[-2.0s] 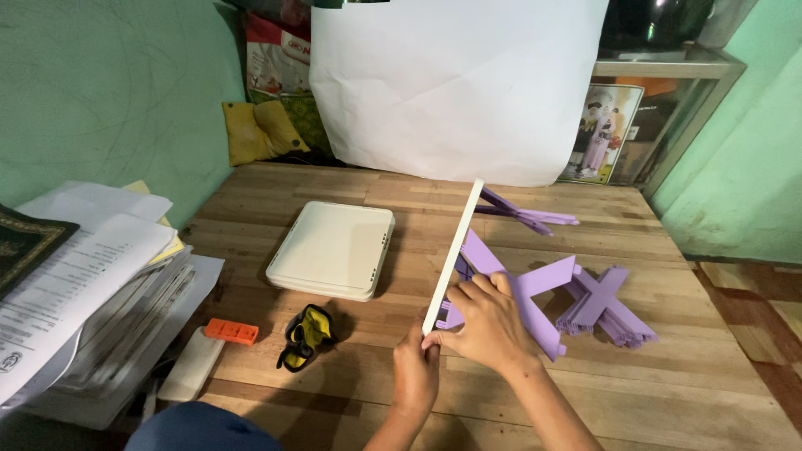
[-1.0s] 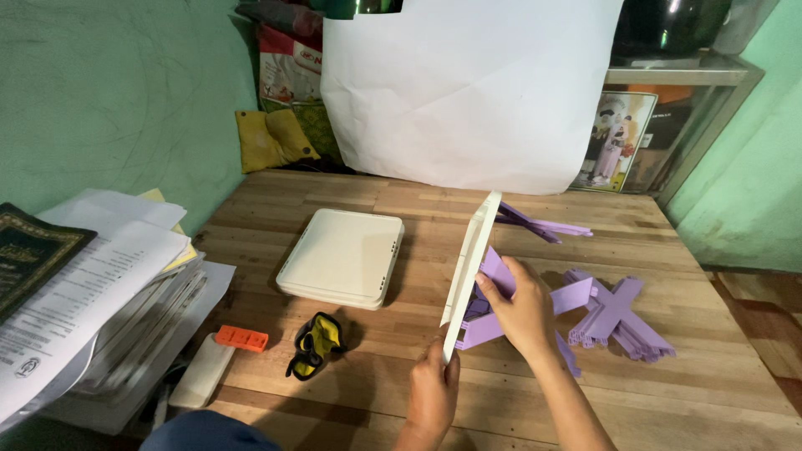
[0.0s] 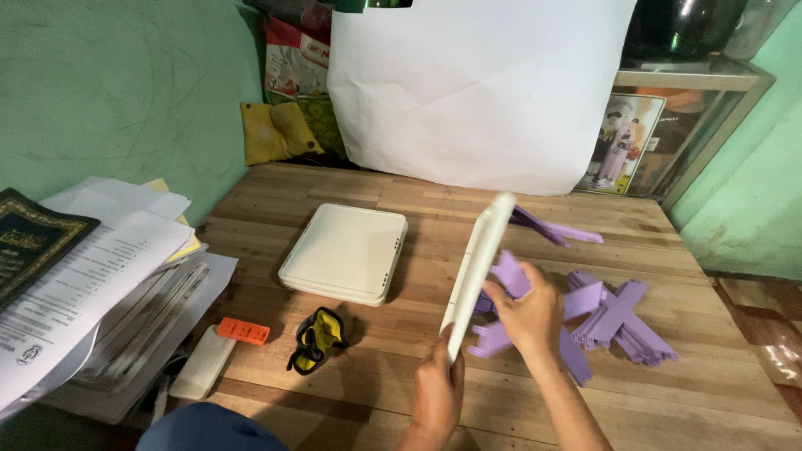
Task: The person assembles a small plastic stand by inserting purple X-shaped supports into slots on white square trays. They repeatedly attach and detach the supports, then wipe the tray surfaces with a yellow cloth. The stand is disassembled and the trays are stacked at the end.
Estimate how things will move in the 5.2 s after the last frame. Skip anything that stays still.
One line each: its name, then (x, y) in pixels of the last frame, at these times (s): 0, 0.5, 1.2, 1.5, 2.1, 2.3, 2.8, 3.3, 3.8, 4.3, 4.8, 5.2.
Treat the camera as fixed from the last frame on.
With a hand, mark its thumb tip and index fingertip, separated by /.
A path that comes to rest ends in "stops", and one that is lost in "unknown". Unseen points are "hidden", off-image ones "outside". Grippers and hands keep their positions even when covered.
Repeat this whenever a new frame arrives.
white square tray: (479, 274) (468, 273) (436, 292) (464, 297) (468, 299) (468, 299) (468, 299) (468, 299) (471, 300) (470, 302) (472, 308) (475, 327)
purple X-shaped support: (536, 318) (539, 313) (549, 313) (547, 293) (589, 292) (615, 288) (628, 303) (628, 301) (617, 307) stops
purple X-shaped support: (544, 227) (540, 220) (424, 219) (441, 226) (437, 235) (437, 235) (437, 235) (437, 235) (437, 235) (434, 238) (431, 249) (428, 271)
purple X-shaped support: (485, 303) (481, 297) (505, 257) (527, 251) (527, 247) (527, 247) (527, 247) (527, 247) (527, 247) (523, 254) (520, 252) (521, 267)
left hand: (457, 353)/(450, 333) (453, 349)/(448, 332) (435, 334)/(441, 343) (476, 352)/(478, 371) (527, 313)/(530, 307) (560, 315)/(561, 311) (600, 319)/(588, 309) (616, 332)/(584, 302) (462, 329)/(432, 314) (419, 325)/(429, 320) (424, 340)/(428, 333) (418, 349)/(387, 328)
right hand: (483, 278)/(517, 269) (492, 290)/(507, 266) (513, 320)/(496, 287) (526, 327)/(495, 291) (563, 323)/(537, 300) (597, 314)/(573, 274) (641, 331)/(660, 314) (637, 330)/(661, 312) (519, 334)/(526, 309) (468, 367)/(465, 341) (487, 384)/(478, 366) (493, 404)/(495, 384)

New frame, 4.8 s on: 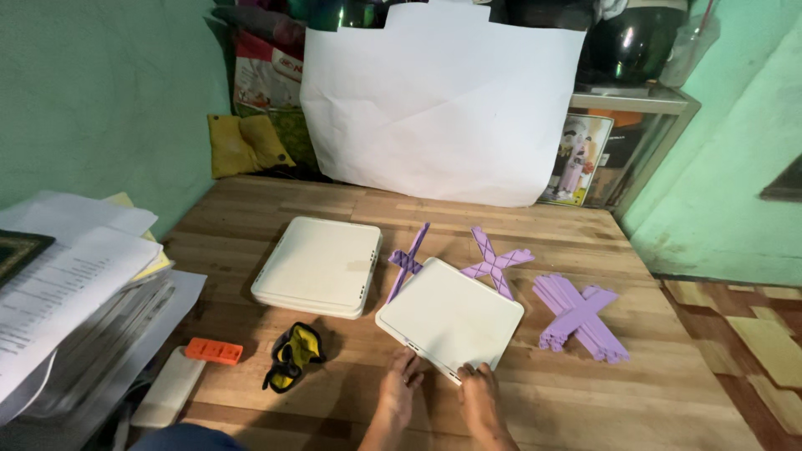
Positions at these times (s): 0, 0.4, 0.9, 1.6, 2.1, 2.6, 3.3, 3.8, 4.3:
white square tray: (449, 318) (452, 337) (453, 335) (453, 336) (442, 328) (442, 283) (447, 291) (452, 294) (458, 298)
purple X-shaped support: (407, 262) (405, 283) (409, 276) (411, 274) (455, 264) (502, 287) (509, 305) (516, 311) (520, 323)
purple X-shaped support: (493, 263) (494, 277) (499, 278) (499, 278) (509, 275) hidden hidden hidden hidden
left hand: (404, 352)/(406, 345) (398, 361)/(366, 341) (411, 341)/(388, 331) (404, 345)/(372, 318) (410, 315)/(410, 308) (431, 333)/(432, 301) (434, 340)/(439, 322) (436, 344)/(441, 323) (440, 354)/(442, 337)
right hand: (466, 392)/(456, 375) (472, 411)/(473, 392) (465, 402)/(487, 377) (469, 411)/(486, 376) (474, 417)/(477, 384) (451, 313)/(464, 280) (432, 327)/(464, 291) (434, 330)/(466, 293) (525, 256)/(528, 259)

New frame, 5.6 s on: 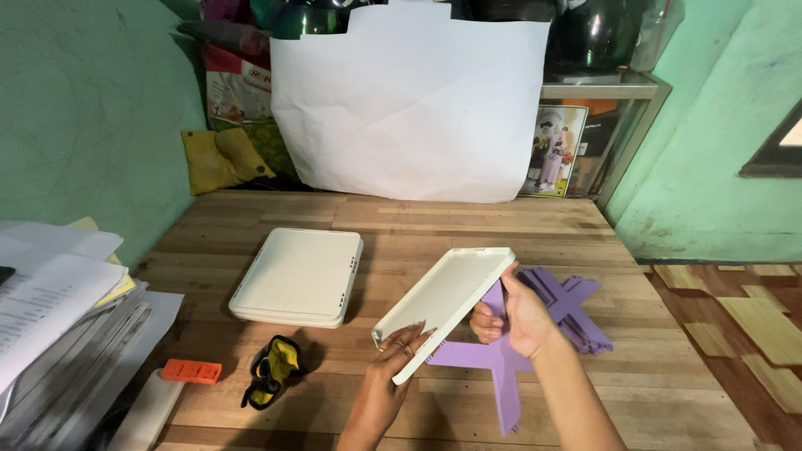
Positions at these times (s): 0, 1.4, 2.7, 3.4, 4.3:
white square tray: (445, 304) (416, 294) (405, 311) (412, 319) (450, 294)
purple X-shaped support: (501, 355) (480, 317) (557, 291) (564, 303) (563, 299)
purple X-shaped support: hidden (481, 285) (453, 249) (460, 256) (519, 241)
left hand: (413, 362)/(427, 331) (397, 360)/(393, 333) (371, 332)/(373, 329) (373, 337)/(375, 336) (441, 389)/(439, 336)
right hand: (510, 254)/(500, 312) (404, 338)/(420, 300) (567, 303)/(571, 294) (570, 332)/(583, 319) (439, 303)/(453, 280)

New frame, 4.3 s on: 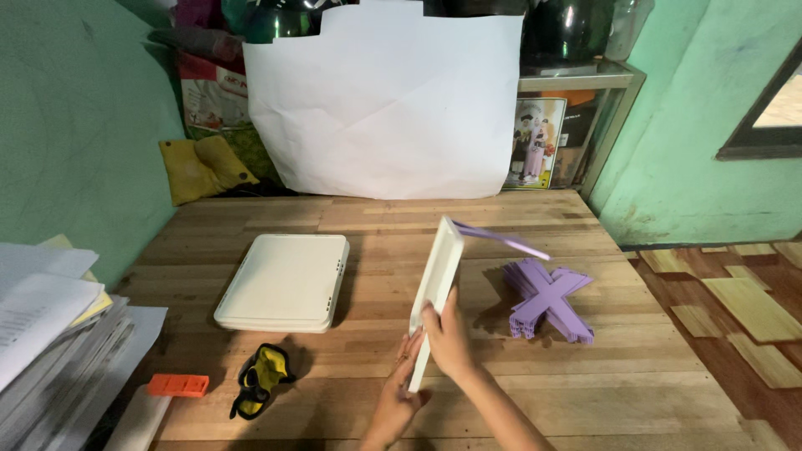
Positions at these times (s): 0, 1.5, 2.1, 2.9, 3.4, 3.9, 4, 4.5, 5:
white square tray: (435, 294) (426, 296) (432, 305) (452, 307) (445, 306) (388, 282) (395, 290) (402, 304) (400, 303)
purple X-shaped support: (501, 238) (490, 283) (500, 296) (531, 331) (526, 333) (559, 309) (561, 305) (568, 280) (556, 285)
left hand: (429, 391)/(425, 338) (416, 358)/(418, 336) (417, 373)/(420, 357) (425, 376)/(439, 339) (421, 376)/(435, 341) (375, 339)/(380, 345) (378, 340)/(384, 345) (376, 340)/(380, 332) (373, 340)/(376, 334)
right hand: (424, 304)/(438, 280) (414, 326)/(433, 290) (452, 250)/(469, 243) (528, 230)/(509, 286) (518, 228)/(516, 292) (496, 292)/(521, 259) (506, 285)/(517, 252) (532, 280)/(531, 261) (541, 311)/(527, 289)

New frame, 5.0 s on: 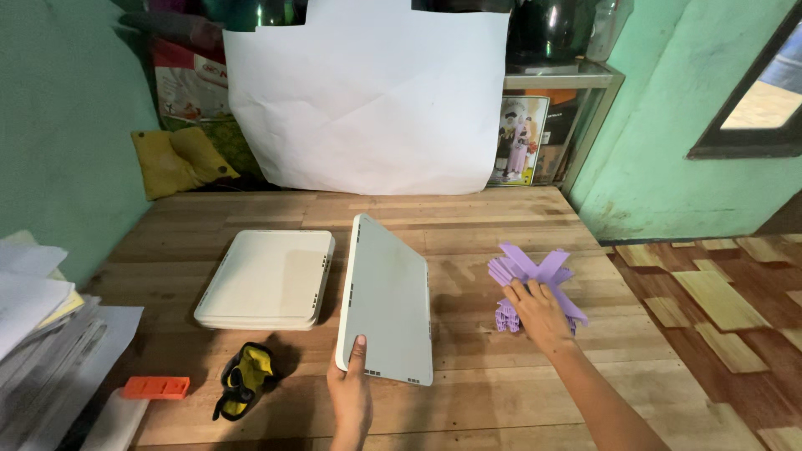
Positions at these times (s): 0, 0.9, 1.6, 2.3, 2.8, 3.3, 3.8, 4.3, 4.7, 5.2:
white square tray: (387, 301) (388, 310) (413, 343) (389, 270) (299, 260) (273, 276) (275, 281) (278, 251) (357, 232) (426, 306)
left hand: (360, 339)/(362, 333) (344, 340)/(352, 334) (312, 335)/(328, 331) (385, 344)/(364, 336) (234, 306)/(228, 285) (216, 313)/(209, 301) (218, 315)/(209, 310) (222, 306)/(216, 298) (322, 316)/(308, 296) (273, 376)/(252, 355)
right hand: (526, 307)/(512, 285) (484, 304)/(480, 290) (465, 285)/(467, 275) (436, 305)/(437, 289) (364, 305)/(363, 300) (314, 312)/(324, 303) (314, 315)/(322, 308) (325, 299)/(331, 284) (381, 281)/(394, 259) (463, 336)/(457, 327)

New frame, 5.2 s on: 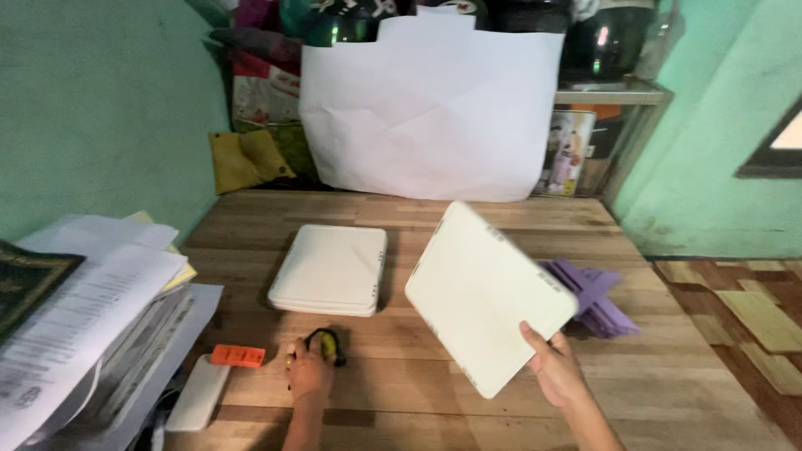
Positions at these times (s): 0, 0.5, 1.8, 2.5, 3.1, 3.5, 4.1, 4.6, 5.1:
white square tray: (486, 296) (484, 327) (450, 330) (466, 332) (457, 333) (449, 333) (463, 333) (463, 334) (456, 337)
yellow and black cloth: (321, 351) (404, 322) (574, 336) (553, 325) (515, 273) (576, 334) (526, 271) (590, 319) (455, 222)
left hand: (331, 357)/(313, 336) (398, 303)/(394, 286) (570, 358)/(572, 319) (538, 339)/(541, 306) (506, 290)/(506, 256) (566, 356)/(576, 326) (508, 289)/(509, 256) (582, 334)/(582, 291) (448, 212)/(430, 217)
right hand: (523, 325)/(515, 318) (518, 359)/(518, 338) (599, 335)/(538, 314) (614, 333)/(545, 304) (615, 334)/(544, 306) (620, 338)/(549, 307) (623, 338)/(546, 306) (611, 326)/(554, 306) (582, 334)/(535, 317)

